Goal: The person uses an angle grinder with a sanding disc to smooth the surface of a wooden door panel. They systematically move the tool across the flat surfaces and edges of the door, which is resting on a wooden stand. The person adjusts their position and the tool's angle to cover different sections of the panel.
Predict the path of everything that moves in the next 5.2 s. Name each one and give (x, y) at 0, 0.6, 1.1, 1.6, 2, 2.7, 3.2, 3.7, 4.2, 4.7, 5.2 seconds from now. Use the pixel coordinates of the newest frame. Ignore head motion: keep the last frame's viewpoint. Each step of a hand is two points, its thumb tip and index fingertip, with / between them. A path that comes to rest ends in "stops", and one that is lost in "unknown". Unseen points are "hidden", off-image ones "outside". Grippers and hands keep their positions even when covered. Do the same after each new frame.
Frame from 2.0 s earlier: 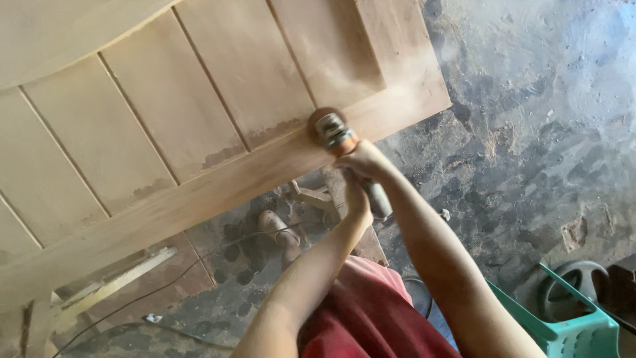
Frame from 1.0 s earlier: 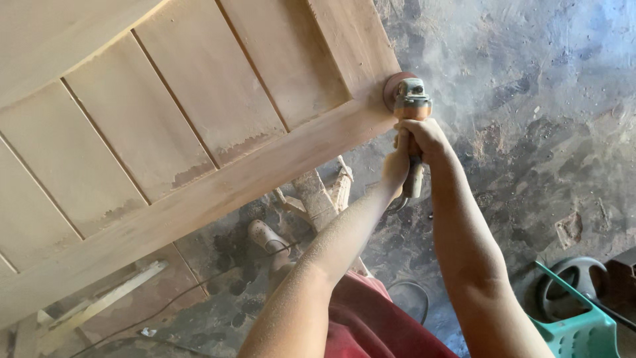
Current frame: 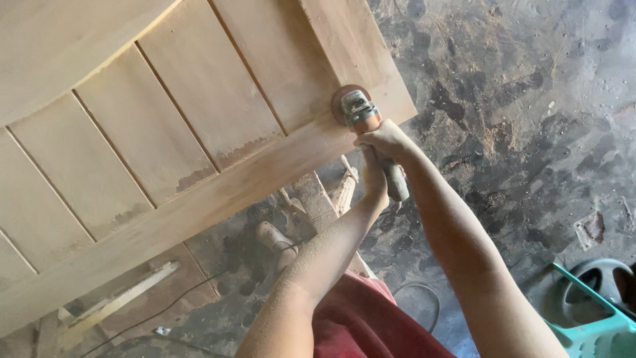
orange angle grinder with sanding disc: (368, 127) (411, 98) (392, 106) (377, 129) (422, 134) (362, 157) (324, 169) (313, 182) (397, 158) (423, 141) (358, 156)
left hand: (360, 144)/(383, 147) (400, 110)/(412, 129) (383, 123)/(404, 135) (370, 149)/(395, 152) (413, 147)/(433, 167) (352, 173)/(374, 184) (313, 187)/(332, 187) (315, 202)/(331, 194) (387, 175)/(410, 182) (415, 155)/(427, 171) (350, 171)/(378, 189)
right hand: (359, 142)/(364, 138) (396, 105)/(398, 107) (378, 116)/(384, 114) (367, 145)/(371, 139) (411, 144)/(409, 143) (348, 168)/(351, 166) (311, 183)/(315, 179) (307, 202)/(312, 185) (386, 174)/(390, 164) (413, 150)/(411, 149) (346, 167)/(348, 161)

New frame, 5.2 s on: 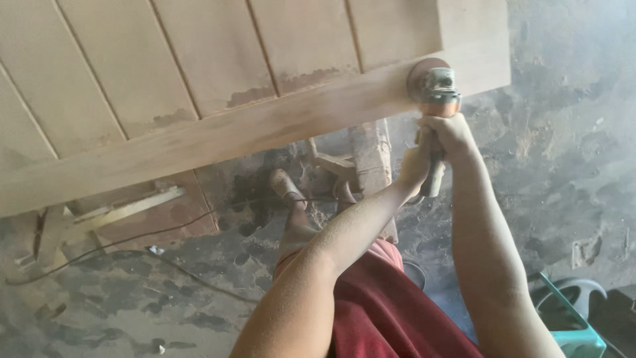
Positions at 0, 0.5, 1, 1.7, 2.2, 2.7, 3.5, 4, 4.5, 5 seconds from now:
orange angle grinder with sanding disc: (439, 113) (349, 144) (285, 158) (192, 178) (288, 157) (384, 121) (298, 140) (250, 150) (329, 131) (332, 138)
left hand: (425, 128)/(444, 155) (338, 159)/(359, 174) (273, 173)/(301, 190) (187, 202)/(225, 192) (284, 177)/(312, 174) (372, 137)/(387, 163) (286, 155)/(316, 172) (242, 170)/(275, 170) (320, 150)/(345, 150) (320, 154)/(345, 169)
right hand: (424, 122)/(426, 117) (332, 152)/(334, 141) (274, 166)/(275, 158) (195, 193)/(203, 184) (276, 177)/(283, 170) (366, 132)/(369, 129) (280, 151)/(287, 144) (237, 170)/(245, 162) (316, 147)/(323, 140) (316, 149)/(320, 142)

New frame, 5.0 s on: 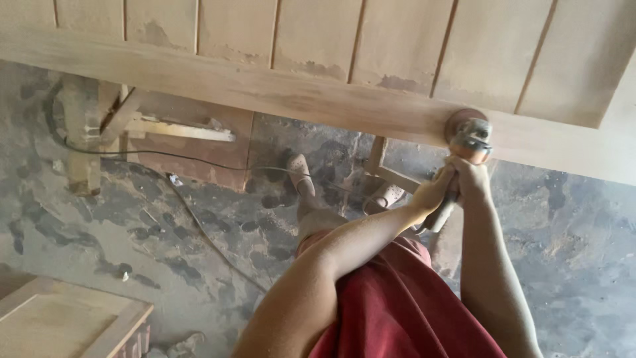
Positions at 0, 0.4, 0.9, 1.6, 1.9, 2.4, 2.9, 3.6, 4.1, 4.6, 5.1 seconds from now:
orange angle grinder with sanding disc: (467, 157) (371, 142) (295, 119) (199, 120) (264, 137) (364, 224) (388, 258) (407, 317) (378, 310) (323, 299) (337, 320)
left hand: (451, 166)/(453, 189) (355, 150)/(371, 177) (279, 129)/(305, 149) (194, 146)/(224, 151) (248, 170)/(258, 187) (218, 114)/(185, 87) (232, 129)/(202, 105) (334, 285)/(330, 257) (342, 316)/(336, 321) (295, 310)/(298, 312) (299, 322)/(294, 322)
right hand: (450, 161)/(453, 156) (357, 145)/(360, 142) (279, 122)/(283, 121) (182, 131)/(196, 128) (251, 148)/(259, 143) (351, 226)/(355, 218) (373, 254)/(375, 250) (393, 315)/(396, 307) (366, 315)/(364, 305) (303, 309)/(308, 297) (322, 325)/(324, 314)

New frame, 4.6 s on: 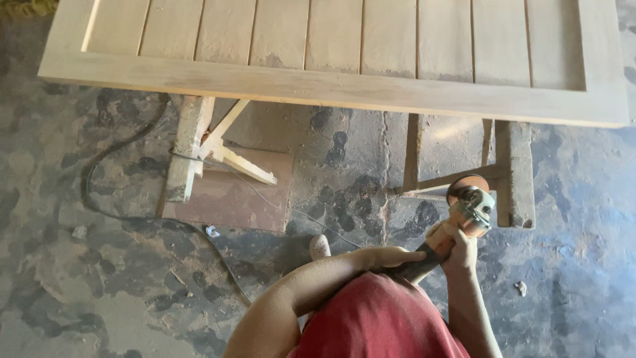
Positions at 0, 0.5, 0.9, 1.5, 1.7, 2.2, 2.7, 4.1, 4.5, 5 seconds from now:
orange angle grinder with sanding disc: (457, 225) (475, 245) (508, 240) (605, 248) (614, 257) (619, 282) (625, 331) outside (521, 276) (344, 234)
black power cord: (318, 223) (318, 223) (318, 223) (294, 235) (279, 285) (288, 351) (345, 339) (394, 303) (353, 304) outside
left hand: (424, 256)/(419, 272) (430, 269)/(418, 283) (455, 265)/(443, 278) (248, 257)/(245, 249) (122, 343)/(131, 336) outside outside (382, 316)/(371, 320) (324, 344)/(318, 344) outside
right hand: (447, 228)/(446, 220) (466, 245)/(462, 239) (506, 245)/(498, 239) (621, 248)/(604, 239) (630, 257)/(620, 239) (634, 285)/(620, 264) (635, 335)/(612, 316) outside (530, 277)/(512, 261) (345, 235)/(333, 229)

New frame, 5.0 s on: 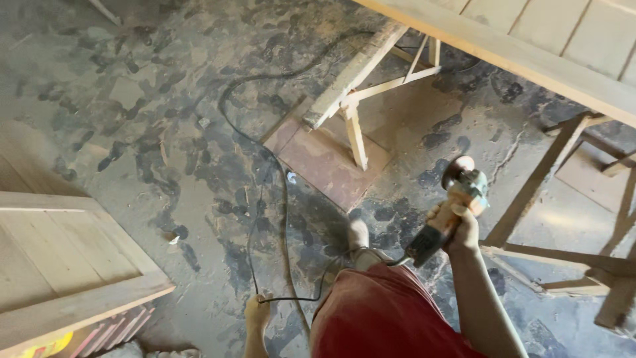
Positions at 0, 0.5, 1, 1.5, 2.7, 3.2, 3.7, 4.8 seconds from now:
orange angle grinder with sanding disc: (452, 210) (331, 110) (288, 54) (261, 7) outside outside outside outside
black power cord: (293, 299) (239, 219) (202, 139) outside outside outside hidden hidden
left hand: (271, 289)/(267, 299) (218, 200)/(218, 205) (186, 114)/(186, 116) outside outside outside outside outside
right hand: (455, 209)/(442, 202) (329, 102)/(323, 104) (288, 46)/(289, 47) (260, 0)/(262, 4) outside outside outside outside

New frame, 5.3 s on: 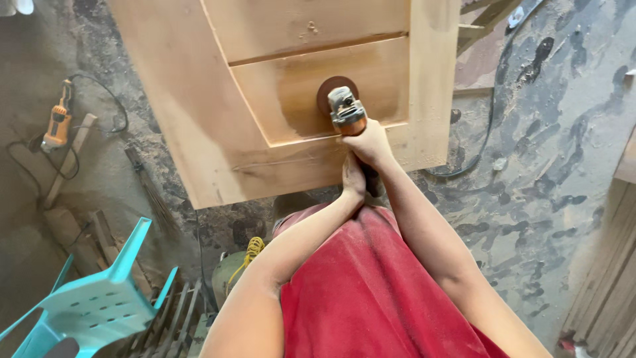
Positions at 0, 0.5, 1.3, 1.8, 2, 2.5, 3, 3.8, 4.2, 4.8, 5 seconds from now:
orange angle grinder with sanding disc: (351, 125) (391, 101) (397, 116) (398, 135) (392, 136) (344, 145) (306, 151) (290, 137) (273, 105) (256, 68) (249, 47)
left hand: (348, 148)/(367, 150) (381, 125)/(393, 136) (386, 139)/(397, 145) (386, 153)/(397, 159) (380, 156)/(387, 159) (336, 162)/(351, 167) (301, 169)/(321, 170) (287, 158)/(308, 160) (269, 127)/(297, 131) (251, 92)/(288, 102) (245, 72)/(283, 83)
right hand: (342, 138)/(348, 129) (378, 112)/(384, 109) (387, 127)/(393, 122) (384, 144)/(390, 142) (378, 145)/(381, 142) (328, 158)/(332, 149) (291, 164)/(300, 157) (273, 152)/(283, 144) (254, 120)/(265, 114) (243, 85)/(254, 81) (236, 66)/(244, 62)

